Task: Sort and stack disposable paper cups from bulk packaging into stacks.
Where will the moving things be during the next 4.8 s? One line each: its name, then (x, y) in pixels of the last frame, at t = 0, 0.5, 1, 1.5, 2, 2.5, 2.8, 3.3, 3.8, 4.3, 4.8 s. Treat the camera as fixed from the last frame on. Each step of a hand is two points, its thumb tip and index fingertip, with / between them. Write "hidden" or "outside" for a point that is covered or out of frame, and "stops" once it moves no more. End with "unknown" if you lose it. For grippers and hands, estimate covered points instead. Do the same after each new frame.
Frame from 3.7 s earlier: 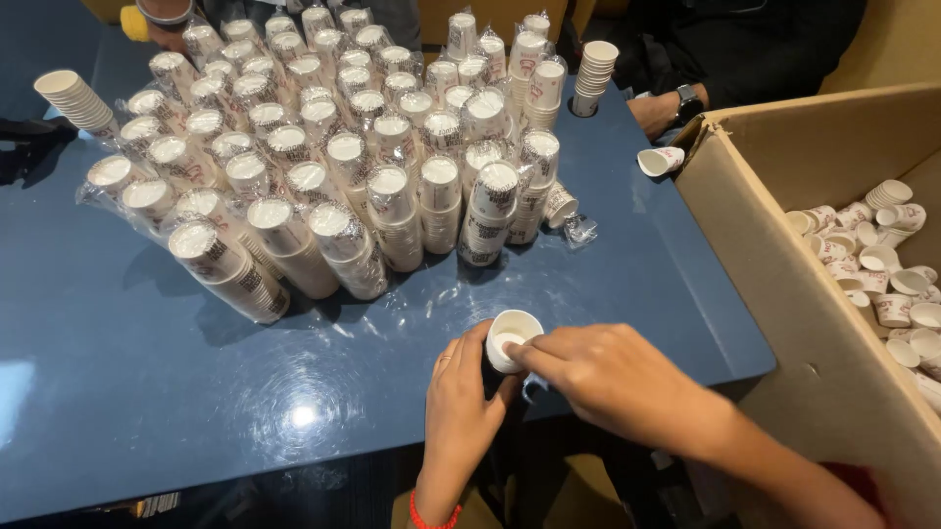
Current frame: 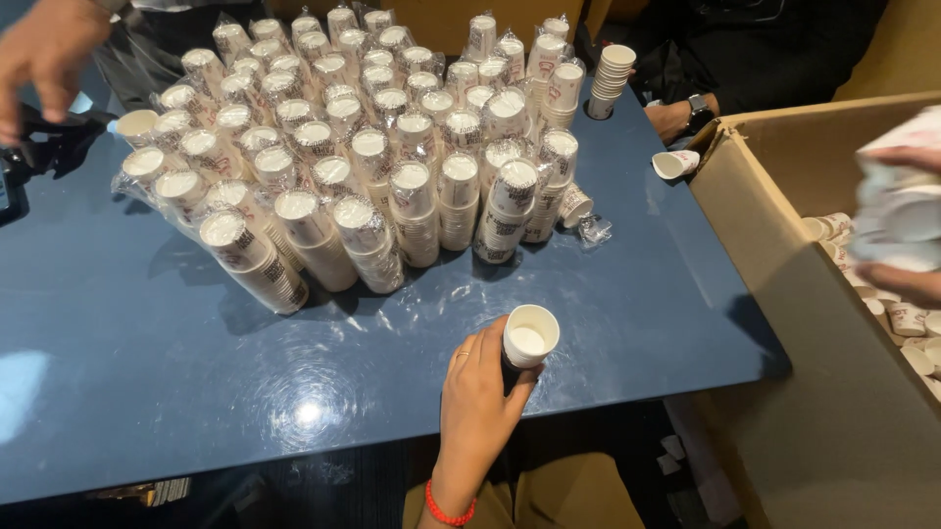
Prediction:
white paper cup: hidden (608, 254) (625, 339) (617, 334) (526, 322) hidden hidden hidden hidden hidden hidden
short stack of paper cups: hidden (748, 276) (748, 276) (748, 276) (748, 276) (748, 276) (755, 278) (734, 274) (551, 397) (600, 355) (544, 316)
small stack of paper cups: hidden hidden hidden hidden hidden hidden hidden hidden hidden (459, 385) (462, 347)
left hand: (538, 367)/(509, 317) (537, 366)/(506, 319) (539, 365)/(506, 316) (537, 365)/(504, 317) (528, 372)/(505, 319) (537, 363)/(503, 316) (540, 363)/(505, 318) (540, 366)/(499, 312) (504, 404)/(515, 377) (479, 379)/(467, 352) (469, 332)/(468, 324)

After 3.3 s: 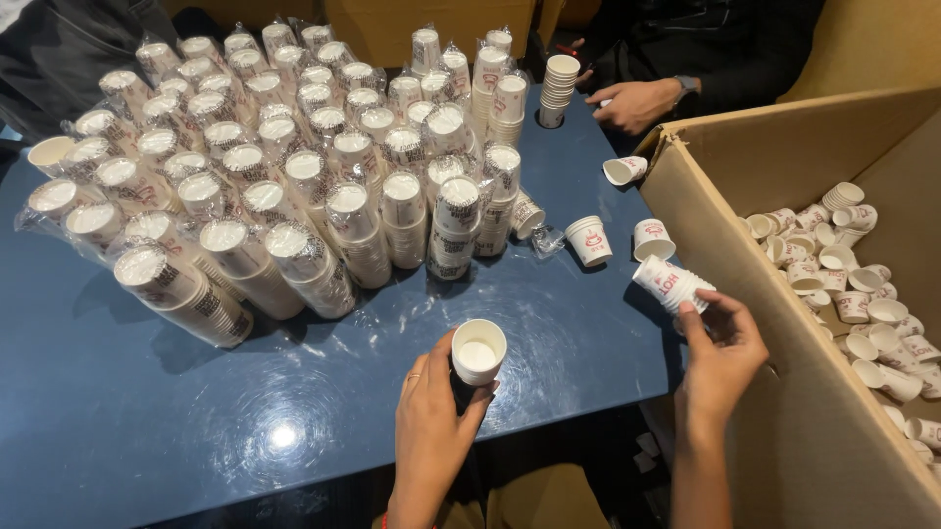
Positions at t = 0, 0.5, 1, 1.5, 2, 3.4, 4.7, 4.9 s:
tall stack of paper cups: (478, 354) (479, 351) (479, 351) (478, 351) (484, 340) (479, 352) (480, 421) (507, 395)
white paper cup: (588, 241) (588, 241) (588, 241) (588, 241) (588, 241) (491, 307) hidden hidden
short stack of paper cups: (673, 287) (490, 427) (530, 383) (463, 352) hidden hidden hidden hidden
small stack of paper cups: hidden hidden (411, 412) (416, 371) (464, 392) hidden hidden hidden
left hand: (497, 384)/(454, 332) (458, 429)/(473, 397) (429, 405)/(420, 377) (420, 356)/(423, 346) (406, 372)/(423, 343) (500, 380)/(458, 313) (429, 361)/(437, 312) (453, 364)/(440, 315)
right hand: (679, 307)/(694, 291) (527, 444)/(523, 432) (556, 425)/(560, 419) (492, 379)/(469, 359) (475, 427)/(471, 412) (533, 322)/(534, 307) (490, 477)/(439, 404) (534, 435)/(480, 373)

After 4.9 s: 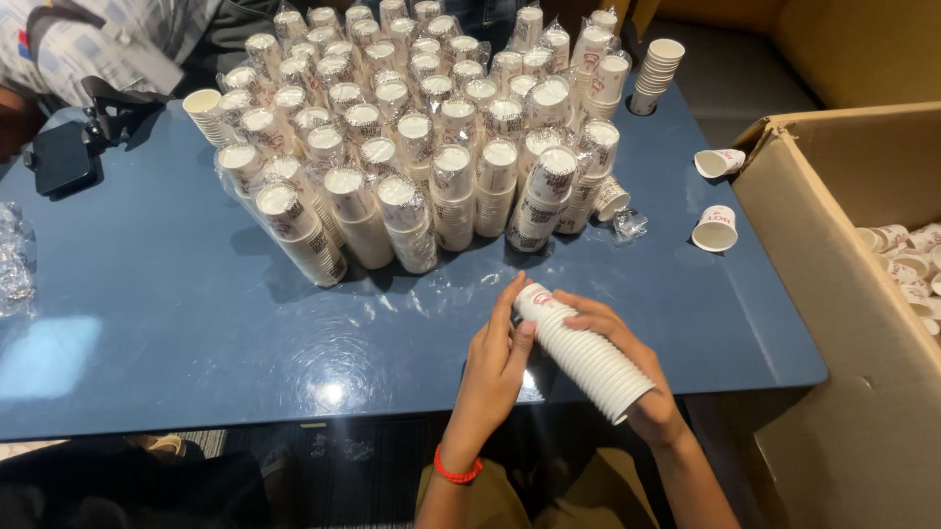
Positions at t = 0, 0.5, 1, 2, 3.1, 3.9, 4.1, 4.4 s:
tall stack of paper cups: (584, 354) (627, 328) (619, 331) (636, 324) (595, 445) (576, 395) (581, 379) (567, 372)
clear plastic sleeve: (15, 262) (15, 262) outside (468, 307) (482, 326) (550, 342) (572, 354) (569, 366)
left hand: (530, 322)/(519, 277) (225, 300)/(191, 287) (48, 307)/(17, 296) (509, 343)/(502, 328) (556, 407)/(580, 387) (593, 446)/(607, 423) (628, 462)/(639, 458) (641, 492)/(654, 484)
right hand: (610, 392)/(557, 332) (668, 325)/(617, 289) (659, 330)/(611, 294) (694, 337)/(633, 286) (586, 456)/(578, 408) (584, 426)/(606, 398) (594, 412)/(629, 393) (581, 394)/(629, 369)

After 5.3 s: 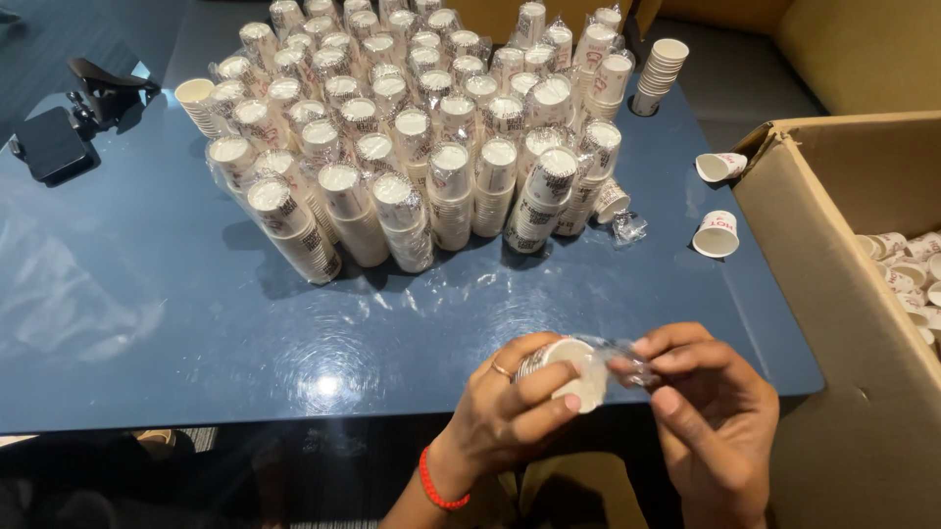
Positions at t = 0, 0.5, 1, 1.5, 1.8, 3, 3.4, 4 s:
tall stack of paper cups: (562, 375) (547, 357) (506, 367) (504, 395) (405, 392) (247, 227) stops
clear plastic sleeve: (576, 370) (546, 354) (506, 364) (504, 395) (405, 392) (247, 227) stops
left hand: (583, 401)/(573, 389) (569, 385)/(560, 353) (542, 384)/(516, 358) (437, 402)/(397, 393) (426, 393)/(379, 381) (458, 324)/(437, 287) (467, 325)/(448, 293) (468, 321)/(449, 291)
right hand: (657, 392)/(662, 367) (545, 397)/(545, 374) (547, 422)/(591, 399) (535, 427)/(551, 373) (484, 465)/(506, 408) (912, 348)/outside (820, 232)/(845, 203) (898, 361)/(918, 312)

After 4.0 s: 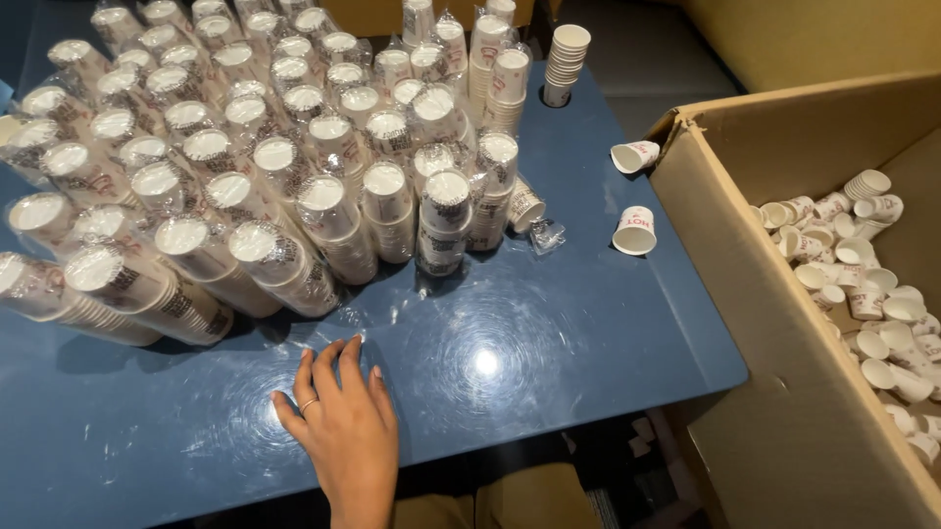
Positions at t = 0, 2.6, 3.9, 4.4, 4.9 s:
left hand: (378, 373)/(351, 342) (396, 378)/(369, 352) stops

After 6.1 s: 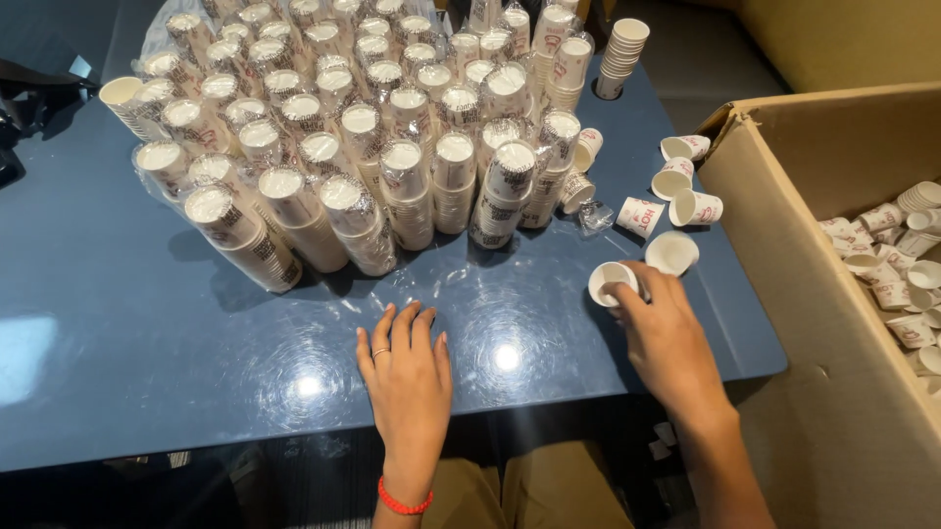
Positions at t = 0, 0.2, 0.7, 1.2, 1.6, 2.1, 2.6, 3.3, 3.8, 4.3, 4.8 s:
white paper cup: (613, 285) (548, 314) (509, 331) stops
white paper cup: (670, 254) (670, 254) (635, 292) (543, 271) (513, 321) hidden hidden hidden hidden hidden hidden
white paper cup: (695, 209) (695, 209) (695, 209) (695, 209) (695, 209) (696, 272) (532, 325) hidden hidden hidden hidden
white paper cup: (640, 216) (640, 216) (640, 216) (640, 216) (640, 216) (640, 216) (640, 216) (641, 217) (514, 323) hidden hidden
left hand: (442, 338)/(429, 311) (473, 350)/(459, 299) (529, 352)/(506, 290) (534, 353)/(507, 304) (523, 355)/(504, 306) (537, 352)/(509, 307) (524, 357)/(506, 308) (537, 357)/(508, 310) (520, 361)/(506, 308) (536, 359)/(504, 315) (535, 356)/(503, 313)
right hand: (623, 319)/(602, 292) (550, 342)/(553, 322) (630, 300)/(669, 273) (564, 291)/(570, 266) (556, 354)/(524, 330) (709, 306)/(703, 272) (563, 351)/(550, 324) (636, 248)/(643, 221) (540, 359)/(506, 337) (694, 177)/(694, 139) (648, 208)/(644, 165)

